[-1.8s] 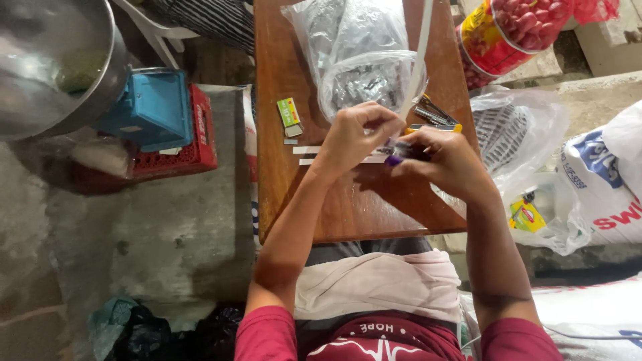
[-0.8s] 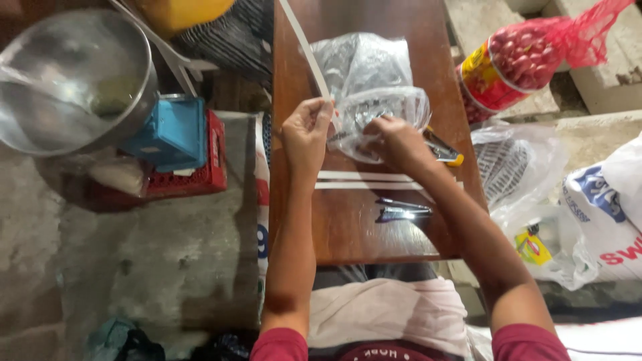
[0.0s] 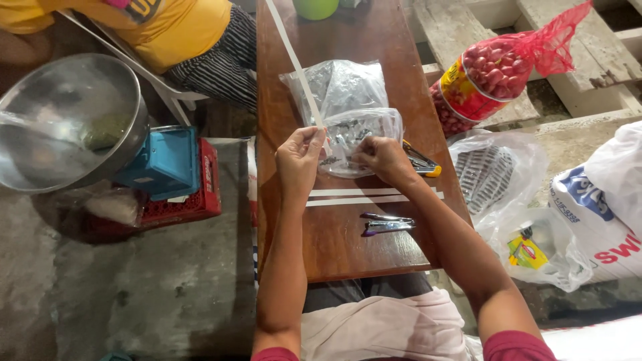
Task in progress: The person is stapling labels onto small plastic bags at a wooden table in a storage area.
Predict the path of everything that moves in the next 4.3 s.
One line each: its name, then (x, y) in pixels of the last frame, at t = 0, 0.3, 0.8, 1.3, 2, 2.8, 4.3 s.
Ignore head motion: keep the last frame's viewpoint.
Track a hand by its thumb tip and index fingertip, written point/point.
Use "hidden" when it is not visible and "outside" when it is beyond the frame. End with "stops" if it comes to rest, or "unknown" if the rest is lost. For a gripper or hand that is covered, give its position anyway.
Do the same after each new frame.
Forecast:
long white paper strip: (293, 60) (296, 60) (311, 102) (330, 97) (340, 89) (337, 104) (347, 105)
small clear packet with dark contents: hidden (364, 143) (362, 133) (353, 149) (361, 154) stops
left hand: (323, 132)/(325, 128) (325, 132)/(327, 127) (335, 142)/(343, 133) (351, 145)/(349, 143) (357, 154)/(354, 151) (347, 148)/(347, 145) (353, 168)/(363, 136)
right hand: (354, 159)/(357, 155) (366, 140)/(366, 142) (373, 135)/(371, 125) (361, 150)/(358, 142) (370, 140)/(369, 140) (367, 148)/(365, 146) (365, 149)/(369, 149)

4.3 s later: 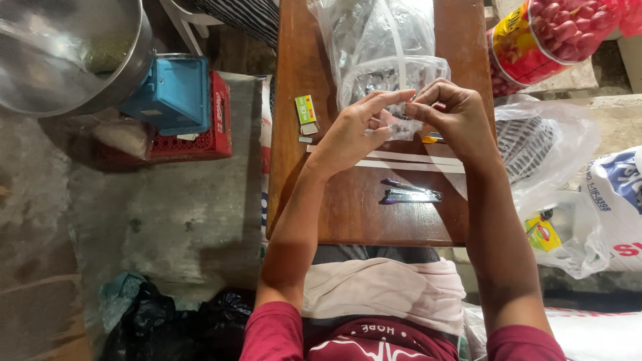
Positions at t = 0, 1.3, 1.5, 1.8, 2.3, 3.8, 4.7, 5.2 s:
purple and chrome stapler: (410, 193) (410, 193) (410, 193) (410, 193) (410, 193) (410, 193) (396, 195) (458, 120)
long white paper strip: (398, 45) (409, 53) (415, 53) (421, 49) (406, 50) (415, 45) (397, 40) (414, 41)
left hand: (391, 129)/(412, 90) (396, 117)/(397, 86) (397, 116)/(397, 86) (399, 119)/(402, 105) (397, 116)/(400, 111) (400, 117)/(402, 110) (391, 114)/(393, 107) (400, 118)/(401, 109)
right hand: (410, 107)/(414, 108) (409, 108)/(407, 105) (409, 108)/(409, 106) (409, 107)/(410, 106) (438, 89)/(427, 92) (410, 109)/(411, 106) (385, 216)/(389, 175) (442, 146)/(448, 97)

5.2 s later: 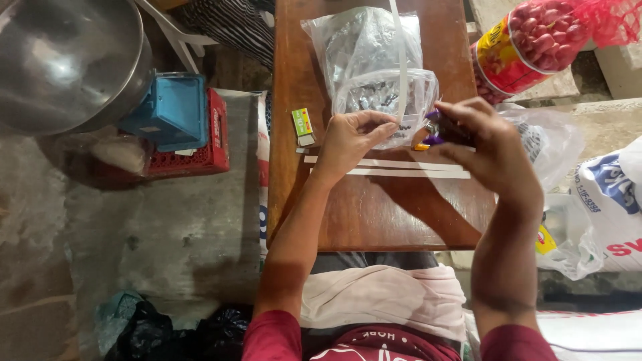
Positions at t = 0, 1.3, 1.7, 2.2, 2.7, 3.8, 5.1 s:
purple and chrome stapler: (447, 128) (423, 124) (421, 126) stops
long white paper strip: (402, 56) (467, 60) (458, 57) (489, 75) (456, 59) (513, 113) (512, 179)
left hand: (393, 127)/(394, 118) (397, 130)/(399, 118) (394, 129)/(398, 117) (393, 128)/(398, 116) (396, 130)/(399, 118) (395, 130)/(399, 117) (404, 134)/(409, 104)
right hand: (433, 151)/(436, 106) (410, 141)/(405, 113) (404, 140)/(405, 115) (407, 140)/(405, 115) (408, 141)/(405, 115) (407, 139)/(407, 116) (412, 135)/(416, 113)

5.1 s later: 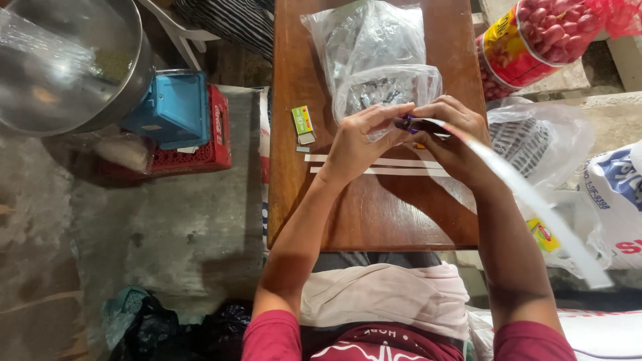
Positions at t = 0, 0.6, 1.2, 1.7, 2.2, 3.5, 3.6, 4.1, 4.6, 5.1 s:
purple and chrome stapler: (418, 125) (421, 125) (424, 128) (435, 122) (417, 208) (428, 202) stops
yellow and black stapler: hidden hidden hidden hidden hidden (458, 91) (455, 94) (441, 104) (441, 108) (447, 101)
long white paper strip: (517, 183) (491, 113) (472, 30) (437, 38) (418, 70) (399, 36) (403, 41) (414, 46) (418, 52) (413, 52)
small clear packet with dark contents: hidden hidden (411, 141) (409, 143) (407, 138) (401, 124) (403, 125) (410, 132) stops
left hand: (405, 135)/(410, 104) (405, 132)/(409, 113) (400, 140)/(412, 112) (405, 134)/(409, 111) (400, 130)/(404, 115) (393, 119)/(394, 97) (395, 121)/(396, 98) (402, 125)/(401, 96) (402, 129)/(404, 120) (402, 124)/(403, 116)
right hand: (413, 136)/(416, 114) (415, 133)/(432, 115) (421, 137)/(443, 115) (429, 140)/(447, 99) (418, 219)/(413, 191) (431, 104)/(433, 92) (428, 109)/(431, 95) (410, 121)/(420, 101) (412, 119)/(423, 103) (428, 127)/(435, 86)

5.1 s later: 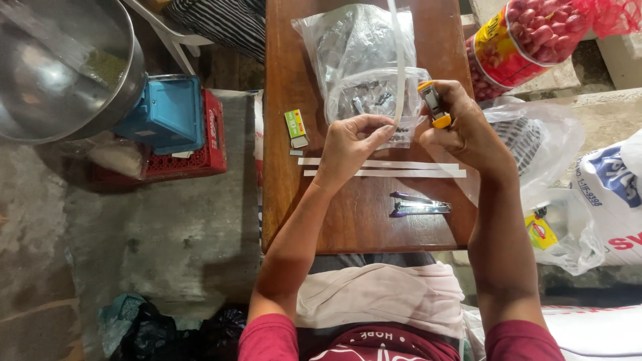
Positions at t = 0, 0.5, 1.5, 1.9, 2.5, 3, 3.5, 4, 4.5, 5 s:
yellow and black stapler: (434, 105) (430, 121) (441, 109) (436, 117) (425, 121) (420, 127) stops
long white paper strip: (400, 58) (405, 55) (404, 48) (394, 47) (411, 51) (417, 55) (487, 66) (454, 57) (510, 119) (467, 52)
left hand: (391, 129)/(392, 120) (392, 130)/(393, 119) (381, 122)/(382, 110) (381, 123)/(381, 109) (387, 128)/(389, 115) (392, 131)/(396, 119) stops
right hand: (416, 132)/(422, 91) (419, 151)/(418, 102) (421, 123)/(434, 92) (419, 133)/(424, 98) (411, 143)/(412, 103) (408, 146)/(411, 111) (411, 146)/(409, 119) (414, 144)/(413, 118) (403, 139)/(404, 113) (411, 137)/(412, 119)

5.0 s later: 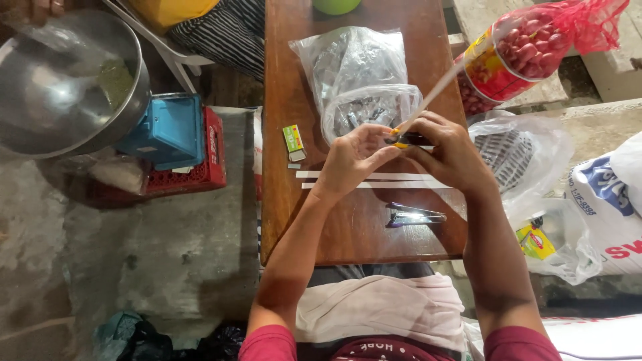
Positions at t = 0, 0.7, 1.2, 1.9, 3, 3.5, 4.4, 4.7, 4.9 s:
yellow and black stapler: (409, 138) (407, 137) (402, 142) (420, 135) (432, 153) stops
long white paper strip: (451, 72) (433, 59) (409, 70) (381, 75) (324, 77) (360, 70) (281, 64) (363, 77) (387, 82)
small clear packet with dark contents: hidden hidden (383, 154) (385, 147) (343, 135) (307, 163) (351, 124) (372, 132) (385, 143)
small clear packet with dark contents: hidden hidden hidden hidden hidden hidden (383, 137) (407, 127) (409, 139)
left hand: (392, 151)/(392, 131) (392, 144)/(390, 124) (383, 143)/(387, 124) (377, 142)/(380, 129) (334, 124)/(336, 121) (303, 149)/(320, 125) (338, 115)/(340, 109) (363, 129)/(360, 107) (378, 138)/(377, 117)
right hand: (402, 151)/(403, 133) (393, 149)/(400, 131) (395, 155)/(393, 136) (411, 151)/(408, 124) (369, 149)/(366, 139) (347, 169)/(349, 150) (386, 133)/(386, 129) (418, 124)/(414, 117) (418, 129)/(415, 125)

